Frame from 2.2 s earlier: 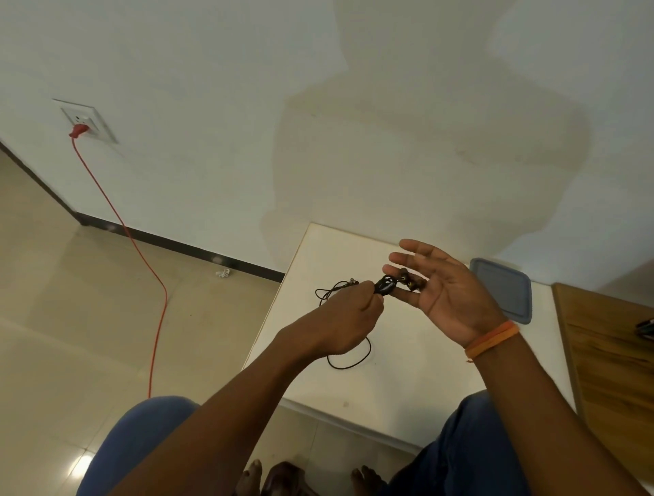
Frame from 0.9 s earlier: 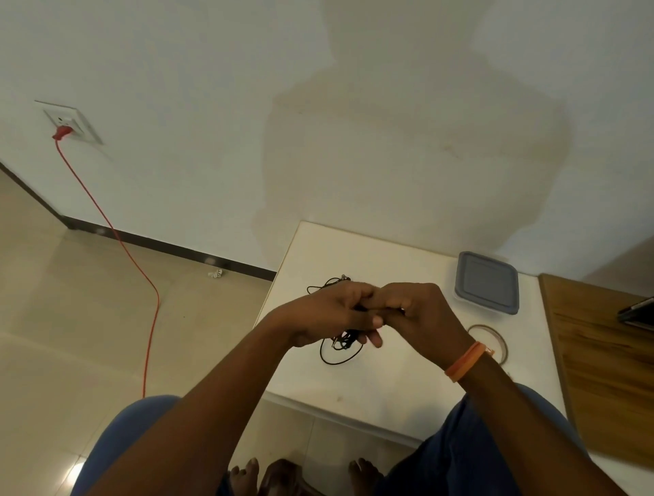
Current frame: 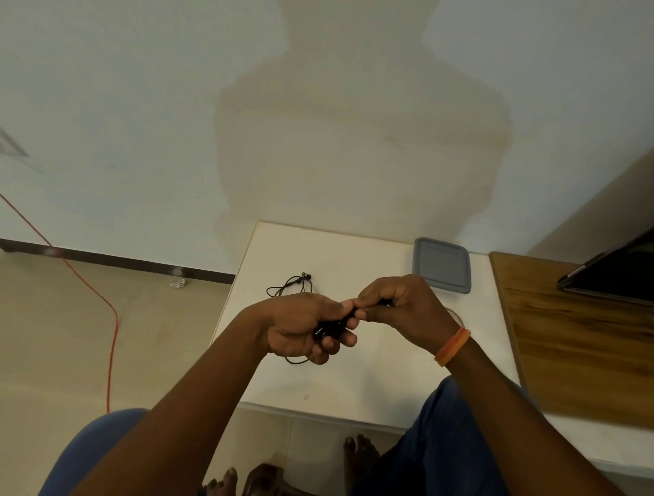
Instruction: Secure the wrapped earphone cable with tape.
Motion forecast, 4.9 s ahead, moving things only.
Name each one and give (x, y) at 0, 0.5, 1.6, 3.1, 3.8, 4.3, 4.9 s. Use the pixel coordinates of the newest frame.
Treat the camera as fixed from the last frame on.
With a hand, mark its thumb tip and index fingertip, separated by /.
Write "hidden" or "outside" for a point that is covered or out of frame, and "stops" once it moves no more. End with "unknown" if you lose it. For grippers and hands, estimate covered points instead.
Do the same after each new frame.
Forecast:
coiled black earphones: (342, 321) (352, 304) (320, 271) (291, 257) (303, 264) (302, 263) (311, 281)
roll of clear tape: (444, 326) (444, 326) (401, 289) (301, 294) (307, 301) (312, 305) (327, 321)
left hand: (353, 303)/(351, 325) (351, 299)/(352, 313) (316, 270)/(325, 287) (290, 272)/(293, 275) (303, 273)/(302, 283) (301, 271)/(302, 284) (309, 287)/(311, 305)
right hand: (358, 311)/(353, 303) (400, 289)/(396, 277) (411, 294)/(416, 296) (312, 291)/(313, 273) (325, 295)/(331, 290) (354, 289)/(362, 276) (384, 281)/(390, 273)

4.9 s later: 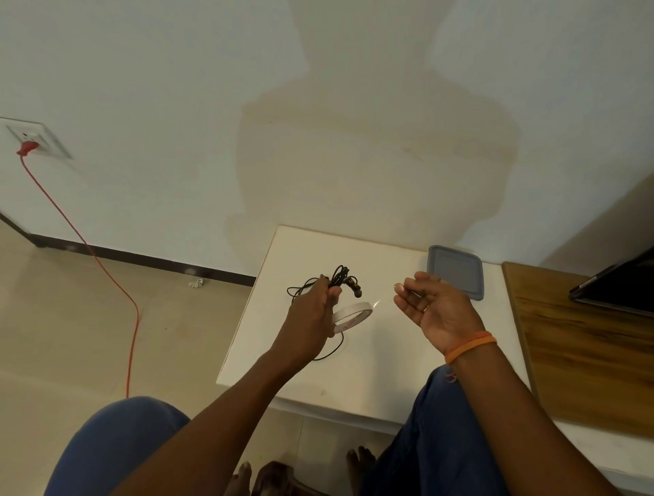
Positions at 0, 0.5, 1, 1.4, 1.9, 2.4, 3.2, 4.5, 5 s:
coiled black earphones: (336, 280) (343, 281) (350, 263) (352, 270) (359, 283) (353, 276) (354, 279) (353, 291) (349, 286)
roll of clear tape: (350, 317) (357, 320) (366, 328) (368, 324) (363, 325) (359, 339) (360, 342) (369, 340) (363, 312)
left hand: (334, 286)/(335, 302) (340, 288)/(344, 301) (350, 265)/(361, 279) (356, 271)/(355, 293) (374, 302)/(369, 308) (378, 307)/(377, 291) (375, 295)/(372, 294) (372, 302)/(369, 303) (367, 295)/(367, 295)
right hand: (404, 283)/(410, 275) (394, 287)/(395, 278) (376, 295)/(380, 287) (378, 293)/(376, 285) (385, 287)/(382, 277) (389, 283)/(386, 274) (379, 289)/(384, 280) (491, 385)/(500, 381) unknown

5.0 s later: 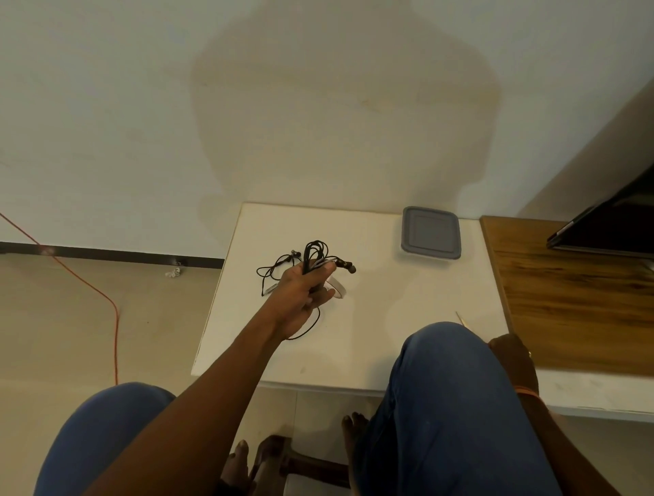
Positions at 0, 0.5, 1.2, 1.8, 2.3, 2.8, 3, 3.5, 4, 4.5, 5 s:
coiled black earphones: (312, 261) (305, 247) (302, 235) (288, 229) (277, 223) (283, 224) (280, 223) (301, 238) (319, 263) stops
roll of clear tape: (329, 286) (341, 294) (336, 307) (325, 299) (332, 296) (324, 302) (307, 302) (317, 327) (314, 354) stops
orange-handled scissors: (475, 326) (476, 318) (401, 259) (342, 285) (348, 296) (341, 309) (351, 308) (364, 320) (361, 329) stops
left hand: (332, 268)/(332, 268) (329, 256)/(330, 260) (324, 245)/(325, 251) (314, 238)/(315, 241) (299, 228)/(299, 233) (307, 233)/(305, 238) (304, 233)/(300, 238) (322, 257)/(315, 261) (335, 285)/(332, 290) (337, 290)/(337, 294) (336, 286)/(334, 288)

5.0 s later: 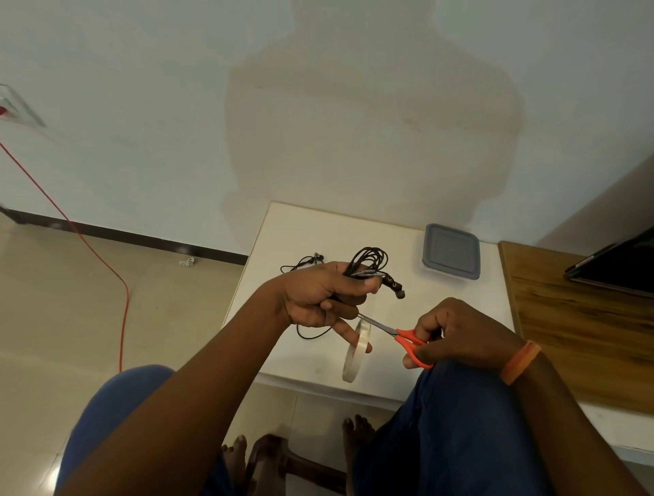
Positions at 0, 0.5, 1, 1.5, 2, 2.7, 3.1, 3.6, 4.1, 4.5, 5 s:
coiled black earphones: (363, 267) (357, 259) (344, 242) (339, 230) (336, 231) (347, 239) (349, 241) (332, 235) (325, 230) (333, 236) (333, 236)
roll of clear tape: (357, 351) (357, 344) (358, 316) (377, 302) (479, 318) (482, 326) stops
orange-handled scissors: (399, 334) (402, 329) (405, 319) (392, 280) (457, 324) (449, 335) stops
left hand: (375, 290)/(372, 292) (373, 281)/(369, 285) (365, 258)/(362, 260) (360, 238)/(360, 242) (356, 241)/(357, 245) (366, 250)/(365, 254) (369, 252)/(367, 258) (354, 244)/(356, 248) (346, 237)/(350, 242) (355, 247)/(356, 248) (354, 246)/(354, 248)
right hand: (400, 355)/(413, 355) (403, 351)/(414, 354) (400, 338)/(418, 348) (381, 295)/(379, 303) (453, 323)/(469, 333) (449, 340)/(462, 348) (448, 275)/(448, 272) (358, 261)/(360, 245) (366, 252)/(359, 249) (356, 256)/(357, 245) (358, 251)/(357, 254)

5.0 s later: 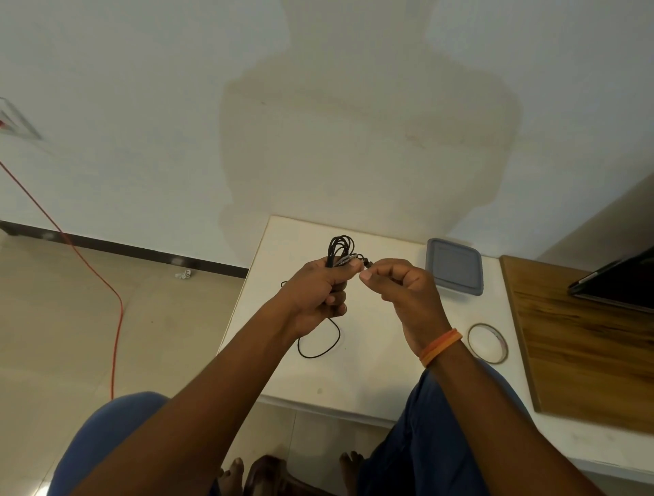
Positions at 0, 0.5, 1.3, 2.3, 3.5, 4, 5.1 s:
coiled black earphones: (338, 255) (337, 258) (343, 273) (353, 282) (353, 286) (354, 285) (365, 284)
left hand: (359, 265)/(360, 268) (358, 266)/(358, 270) (345, 265)/(358, 285) (347, 290)/(351, 294) (349, 294)/(357, 299) (348, 282)/(355, 291) (361, 274)/(347, 294)
right hand: (364, 271)/(363, 273) (366, 274)/(362, 274) (375, 274)/(370, 275) (361, 287)/(356, 282) (364, 296)/(354, 278) (365, 293)/(356, 277) (375, 285)/(359, 266)

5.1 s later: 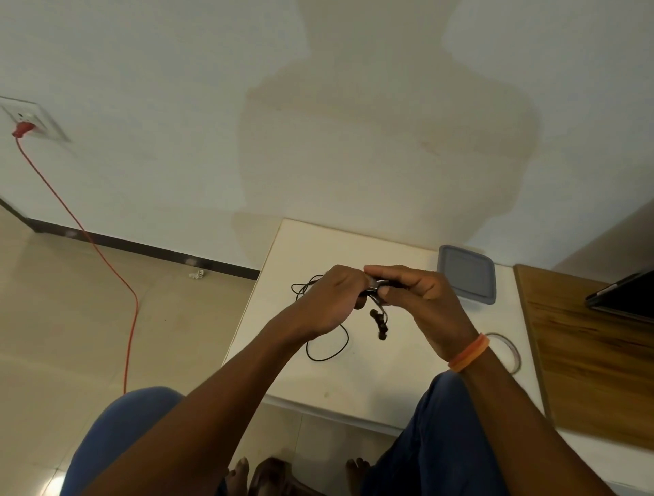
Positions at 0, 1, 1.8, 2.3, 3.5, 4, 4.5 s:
coiled black earphones: (374, 288) (375, 284) (373, 288) (372, 285) (378, 295) (370, 299) (359, 307)
left hand: (371, 278)/(357, 298) (367, 271)/(373, 284) (367, 276)/(371, 295) (372, 256)/(372, 293) (378, 273)/(372, 301) (376, 269)/(375, 304) (372, 279)/(357, 319)
right hand: (385, 290)/(369, 270) (381, 287)/(378, 272) (383, 284)/(378, 274) (383, 287)/(373, 286) (384, 296)/(373, 286) (379, 298)/(370, 288) (377, 301)/(367, 291)

